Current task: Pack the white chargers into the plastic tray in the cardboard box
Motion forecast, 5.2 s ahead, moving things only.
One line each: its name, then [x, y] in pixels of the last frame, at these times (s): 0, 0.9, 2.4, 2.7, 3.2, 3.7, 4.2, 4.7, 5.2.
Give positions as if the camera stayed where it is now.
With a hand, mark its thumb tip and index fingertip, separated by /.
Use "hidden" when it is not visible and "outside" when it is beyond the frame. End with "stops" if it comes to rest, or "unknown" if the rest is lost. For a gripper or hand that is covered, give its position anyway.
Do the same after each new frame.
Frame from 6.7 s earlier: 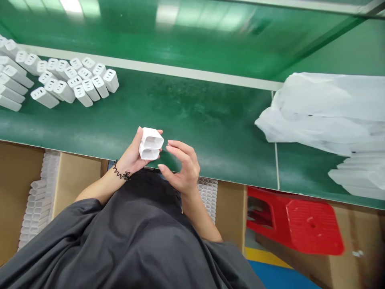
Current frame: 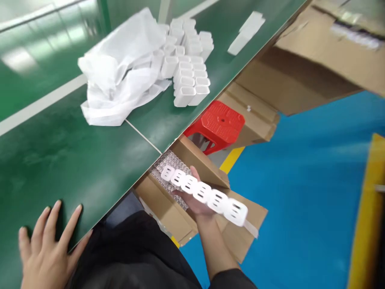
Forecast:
three white charger shells: [189, 185] outside outside outside outside outside outside outside outside
white charger shell: [168, 173] hidden outside stops
white charger shell: [218, 201] outside [13, 249] outside [3, 264] outside outside stops
white charger shell: [235, 212] outside [26, 243] [16, 257] [27, 240] [11, 259] [10, 252] [25, 232] outside
left hand: [88, 230]/[82, 211] outside [4, 271]/outside outside [13, 266]/[1, 252] [6, 262]/outside outside outside outside
right hand: [205, 182]/[182, 172] outside [2, 262]/[24, 225] outside/[15, 246] [27, 244]/[19, 232] [10, 276]/[11, 232] [14, 259]/[5, 248] [37, 232]/[11, 222] [10, 264]/outside

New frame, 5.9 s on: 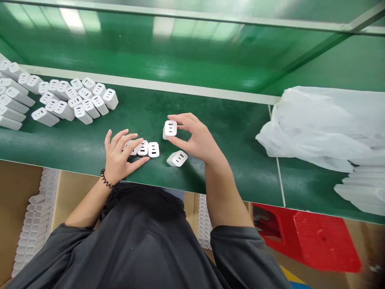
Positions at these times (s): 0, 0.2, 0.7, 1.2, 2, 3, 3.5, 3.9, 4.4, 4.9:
three white charger shells: [143, 149] [142, 148] [142, 148] [139, 151] [139, 156] [149, 150] [146, 157] [147, 160] [145, 159] [144, 162]
white charger shell: [122, 143] [122, 143] [122, 143] [122, 144] [122, 149] [130, 111] [131, 106] stops
white charger shell: [177, 159] [177, 159] [177, 159] [177, 159] [177, 159] [177, 159] [177, 159] [177, 159] [169, 160] [166, 166]
left hand: [148, 156]/[142, 142] [146, 155]/[141, 140] [142, 156]/[134, 135] [138, 155]/[136, 138] [131, 159]/[120, 128] [136, 122]/[130, 95] [156, 177]/[141, 144] [145, 170]/[146, 137] [149, 170]/[144, 136] [142, 174]/[140, 138]
right hand: [169, 136]/[165, 119] [167, 131]/[162, 114] [161, 154]/[149, 144] [160, 152]/[136, 152] [159, 157]/[124, 147] [148, 161]/[141, 135] [138, 163]/[154, 131] [165, 173]/[164, 145] [167, 165]/[157, 151] [162, 173]/[155, 155]

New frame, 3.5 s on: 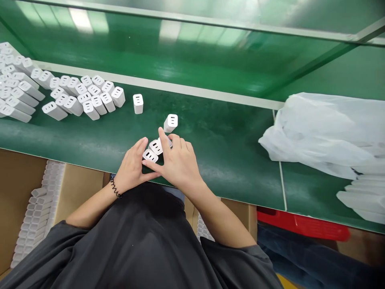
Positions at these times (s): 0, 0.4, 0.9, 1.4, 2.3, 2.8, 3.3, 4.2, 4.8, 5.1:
white charger shell: [180, 158] [180, 158] [173, 158] [171, 163] [171, 162] [175, 156] [180, 127] stops
left hand: [160, 174]/[148, 141] [150, 167]/[152, 134] [154, 167]/[151, 133] [147, 170]/[147, 134] [147, 169]/[150, 136] [147, 169]/[149, 136] [146, 170]/[148, 136] [162, 174]/[164, 148] [165, 170]/[162, 151] [164, 170]/[161, 152]
right hand: [144, 159]/[160, 129] [169, 170]/[170, 142] [171, 163]/[162, 149] [166, 170]/[161, 152] [167, 170]/[162, 150] [171, 162]/[173, 147] [175, 135]/[181, 115] [157, 168]/[162, 144] [178, 154]/[178, 138] [167, 133]/[173, 108]

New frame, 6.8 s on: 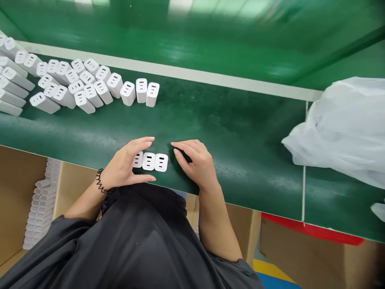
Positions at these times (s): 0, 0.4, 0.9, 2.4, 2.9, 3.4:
three white charger shells: [149, 161] [150, 163] [134, 159] [59, 236] hidden hidden
left hand: [155, 180]/[152, 142] [164, 171]/[163, 153] [116, 136]/[144, 140] [57, 231]/[52, 236] [58, 238]/[52, 245] [51, 237]/[47, 242]
right hand: [177, 149]/[170, 146] [177, 149]/[170, 146] [143, 179]/[141, 155] [96, 157]/[83, 150] stops

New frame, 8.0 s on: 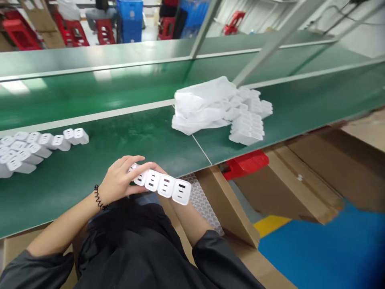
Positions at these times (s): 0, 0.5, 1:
row of white charger shells: [159, 183] [96, 143] [108, 144]
right hand: [150, 180]/[146, 166] [109, 145]/[106, 145] [107, 144]/[101, 141]

